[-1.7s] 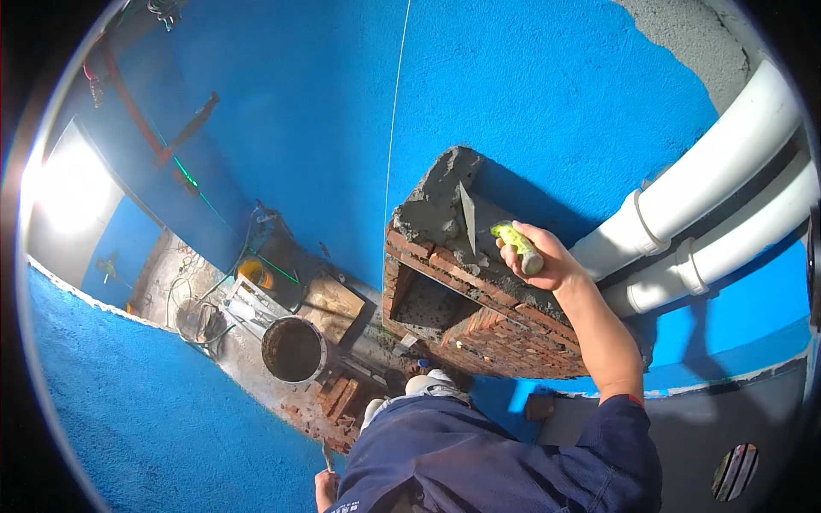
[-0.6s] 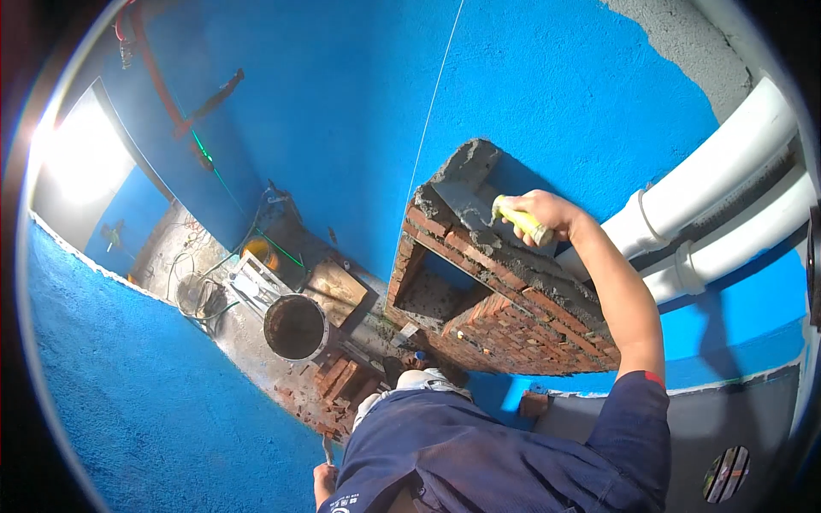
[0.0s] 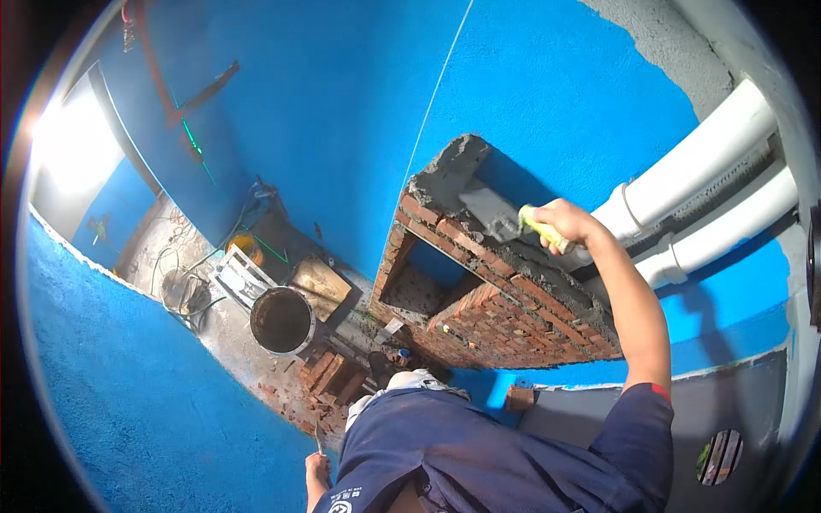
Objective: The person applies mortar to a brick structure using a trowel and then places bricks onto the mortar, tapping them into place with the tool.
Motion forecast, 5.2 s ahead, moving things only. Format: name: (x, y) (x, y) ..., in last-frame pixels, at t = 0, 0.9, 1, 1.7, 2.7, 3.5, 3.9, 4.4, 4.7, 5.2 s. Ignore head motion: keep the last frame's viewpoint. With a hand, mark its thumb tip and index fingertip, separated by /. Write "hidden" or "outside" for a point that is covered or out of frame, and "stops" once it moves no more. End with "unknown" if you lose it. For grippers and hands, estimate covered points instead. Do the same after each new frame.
yellow-handled trowel: (511, 219) (502, 188) (487, 180) (459, 149) (474, 210) (566, 260) (497, 274) (460, 348) (384, 369) (288, 332)
steel brick cleaver: (319, 440) (313, 446) (314, 447) (320, 453) (314, 446) (311, 452) (306, 450) (315, 468) (321, 483) (326, 463)
left hand: (319, 448)/(327, 452) (319, 461)/(321, 460) (319, 462)/(322, 461) (329, 466)/(331, 466) (323, 463)/(325, 458) (316, 467)/(318, 466) (310, 465)/(312, 466) (319, 479)/(319, 481) (329, 491)/(332, 495) (332, 465)/(337, 462)
right hand: (531, 213)/(535, 232) (507, 225)/(519, 216) (497, 211)/(509, 205) (463, 145)/(478, 148) (500, 224)/(515, 233) (589, 280)/(583, 290) (523, 315)/(537, 298) (472, 378)/(483, 378) (383, 371)/(392, 378) (322, 383)/(331, 383)

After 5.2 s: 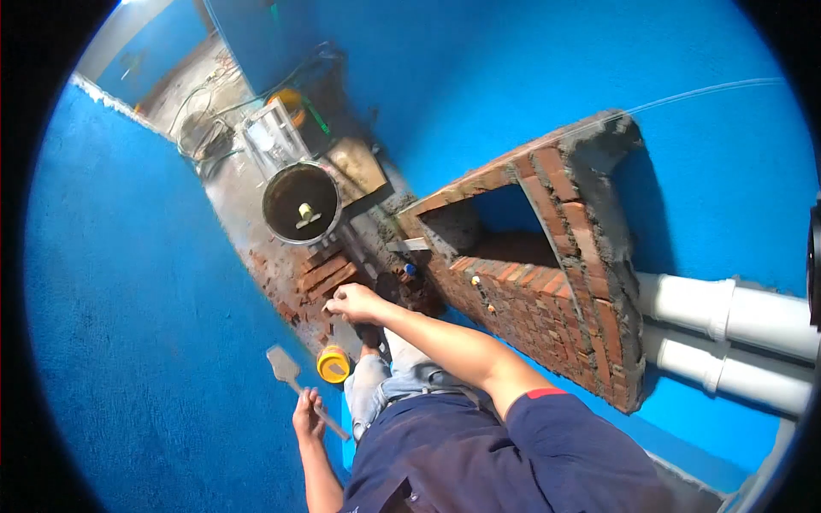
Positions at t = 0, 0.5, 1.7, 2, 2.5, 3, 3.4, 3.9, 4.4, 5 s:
steel brick cleaver: (296, 386) (416, 302) (439, 344) (437, 343) (433, 359) (432, 373) (437, 371) (436, 366) (434, 360) (433, 374)
rough red brick: hidden (353, 301) (353, 301) (353, 301) (353, 301) (353, 301) (353, 300) (364, 296) (374, 309) (365, 309)
left hand: (303, 392)/(309, 387) (375, 338)/(377, 336) (350, 311)/(349, 306) (348, 299)/(345, 291) (343, 318)/(340, 310) (338, 320)/(331, 320) (344, 323)/(331, 316) (360, 313)/(353, 310) (361, 335)/(365, 338) (359, 323)/(351, 324)
right hand: (329, 306)/(338, 307) (427, 338)/(435, 341) (437, 370)/(442, 379) (436, 373)/(441, 379) (428, 380)/(435, 389) (427, 391)/(431, 400) (434, 404)/(435, 409) (433, 408)/(434, 407) (432, 394)/(435, 399) (434, 401)/(437, 406)

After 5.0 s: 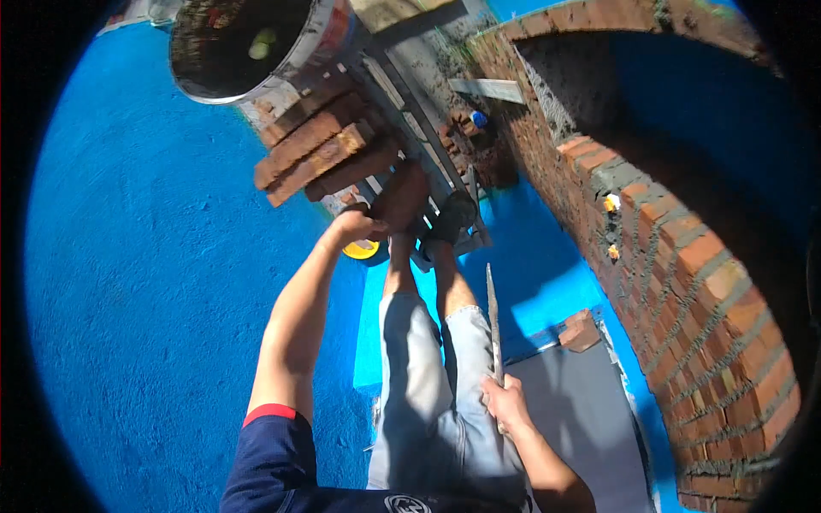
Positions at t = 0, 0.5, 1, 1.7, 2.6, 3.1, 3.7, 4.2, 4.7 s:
steel brick cleaver: (495, 333) (505, 335) (502, 329) (507, 324) (506, 319) (498, 323) stops
rough red brick: (400, 199) (403, 180) (384, 194) (389, 186) (391, 180) (391, 180) hidden hidden hidden
grooved orange-red brick: (319, 163) (319, 163) (319, 163) (319, 163) (328, 156) (355, 223) (358, 192) (356, 179) (363, 181)
red brick: (305, 142) (305, 142) (305, 142) (305, 142) (315, 136) (386, 223) (371, 206) (351, 198) hidden
left hand: (387, 226)/(376, 221) (385, 211)/(374, 188) (382, 212)/(380, 200) (410, 227)/(397, 196) (326, 163)/(300, 117) (350, 231)/(360, 218) (351, 202)/(368, 197) (360, 164)/(369, 175) (374, 167)/(336, 168)

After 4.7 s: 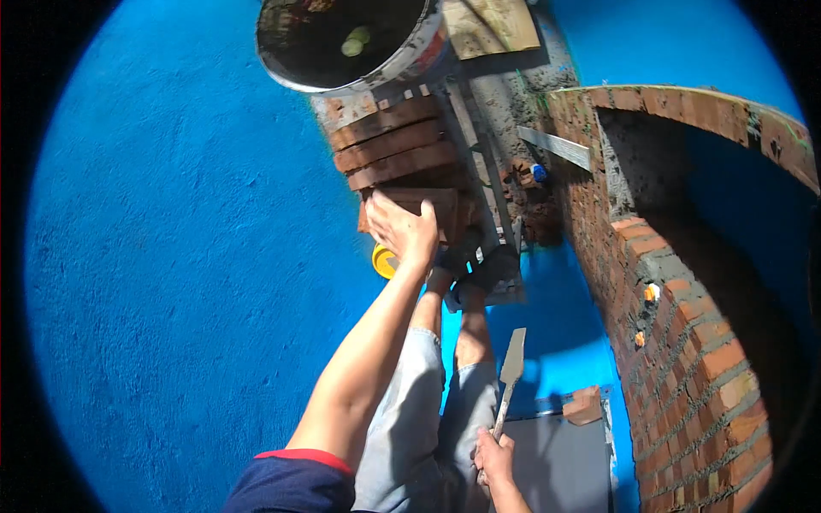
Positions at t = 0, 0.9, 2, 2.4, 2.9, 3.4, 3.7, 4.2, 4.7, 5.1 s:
steel brick cleaver: (511, 378) (513, 373) (566, 404) (556, 439) hidden hidden hidden hidden hidden hidden
grooved pale red brick: (403, 165) (380, 182) hidden hidden hidden hidden hidden hidden hidden hidden
left hand: (426, 199)/(387, 191) (372, 202)/(367, 173) unknown
right hand: (482, 430)/(482, 443) (487, 422)/(486, 435) (538, 446)/(540, 446) (527, 463)/(518, 467) (492, 463)/(481, 465) (484, 463)/(473, 464) (486, 463)/(474, 463) outside unknown

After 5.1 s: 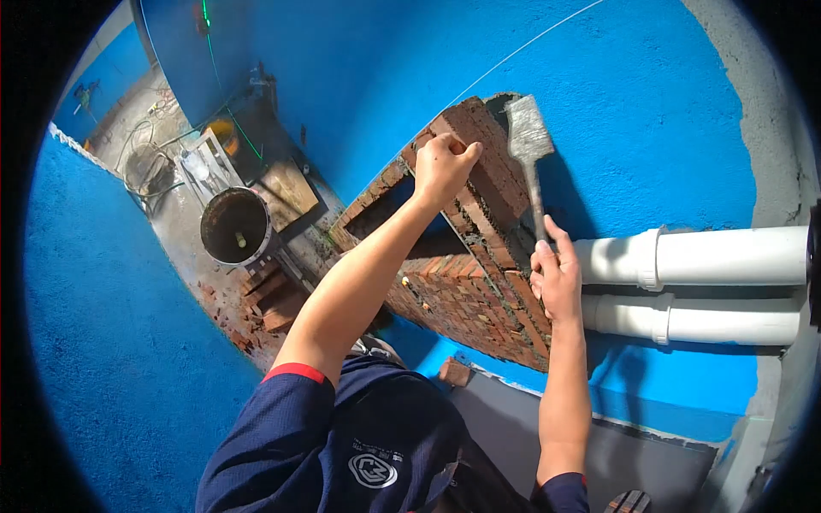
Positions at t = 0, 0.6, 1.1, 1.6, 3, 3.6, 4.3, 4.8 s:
steel brick cleaver: (530, 160) (518, 162) (543, 135) (532, 135) (521, 163) (531, 177) (535, 178) (521, 218)
left hand: (478, 146)/(458, 159) (477, 146)/(456, 158) (483, 203)/(480, 169) (505, 209)/(501, 174) (487, 207)/(494, 168) (445, 158)/(491, 157) (448, 159)/(495, 157) (376, 201)/(397, 181)
right hand: (545, 244)/(547, 220) (541, 246)/(540, 224) (566, 232)/(564, 208) (554, 223)/(552, 201) (541, 240)/(538, 221) (542, 257)/(542, 235) (544, 257)/(546, 236) (498, 303)/(488, 307)

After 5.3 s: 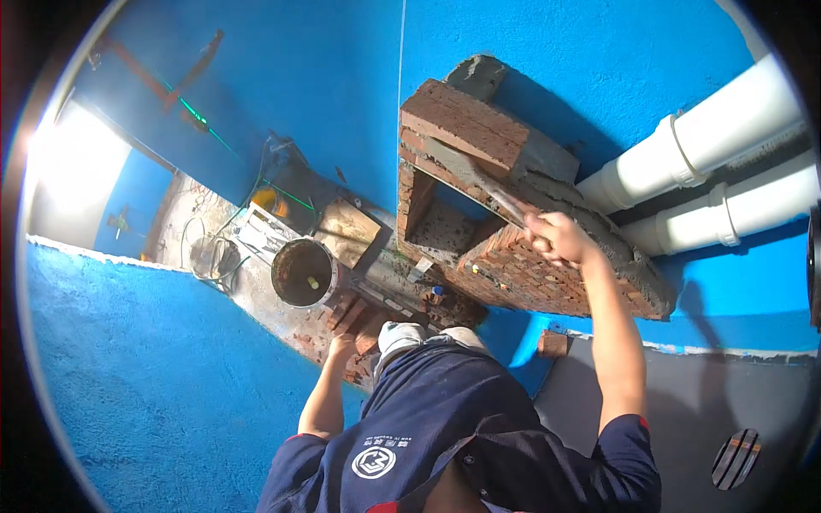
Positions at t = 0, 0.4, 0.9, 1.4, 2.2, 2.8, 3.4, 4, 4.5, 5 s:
steel brick cleaver: (477, 180) (610, 235) (509, 350) (502, 361) (487, 342) (503, 333) (499, 364) (501, 389) (514, 378) (616, 320)
grooved orange-red brick: hidden hidden (376, 324) (375, 338) (378, 350) (393, 301) (586, 179) (571, 195) (562, 187) (569, 192)
left hand: (351, 347)/(355, 344) (355, 356)/(356, 358) (378, 367)/(375, 377) (373, 350)/(366, 335) (344, 355)/(368, 334) (343, 300)/(407, 268) (568, 232)/(599, 149) (558, 217)/(600, 180) (548, 212)/(590, 174) (525, 178)/(548, 133)
right hand: (529, 223)/(533, 242) (617, 301)/(620, 315) (515, 386)/(528, 396) (506, 394)/(516, 401) (499, 377)/(514, 384) (509, 368)/(519, 373) (487, 393)/(488, 398) (481, 403)/(480, 405) (488, 405)/(485, 406) (580, 382)/(577, 367)

